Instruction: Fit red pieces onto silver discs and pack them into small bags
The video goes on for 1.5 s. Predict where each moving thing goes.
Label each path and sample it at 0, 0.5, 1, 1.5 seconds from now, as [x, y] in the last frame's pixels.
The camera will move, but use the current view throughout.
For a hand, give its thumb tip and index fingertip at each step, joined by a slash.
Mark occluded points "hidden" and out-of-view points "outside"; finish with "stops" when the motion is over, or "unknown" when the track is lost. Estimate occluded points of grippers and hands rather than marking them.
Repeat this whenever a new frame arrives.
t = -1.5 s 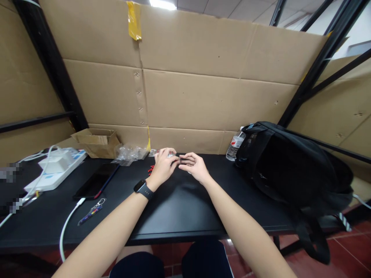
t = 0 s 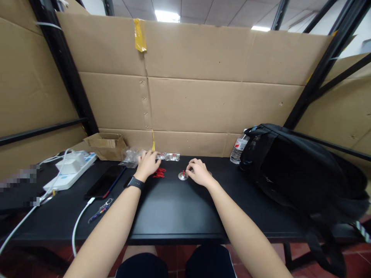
left hand: [160, 160]/[161, 155] [151, 158]/[152, 153] [177, 169]/[185, 166] [181, 174]/[182, 176]
right hand: [187, 171]/[188, 172] [197, 171]/[195, 170] [197, 173]/[195, 172] [197, 173]/[197, 175]

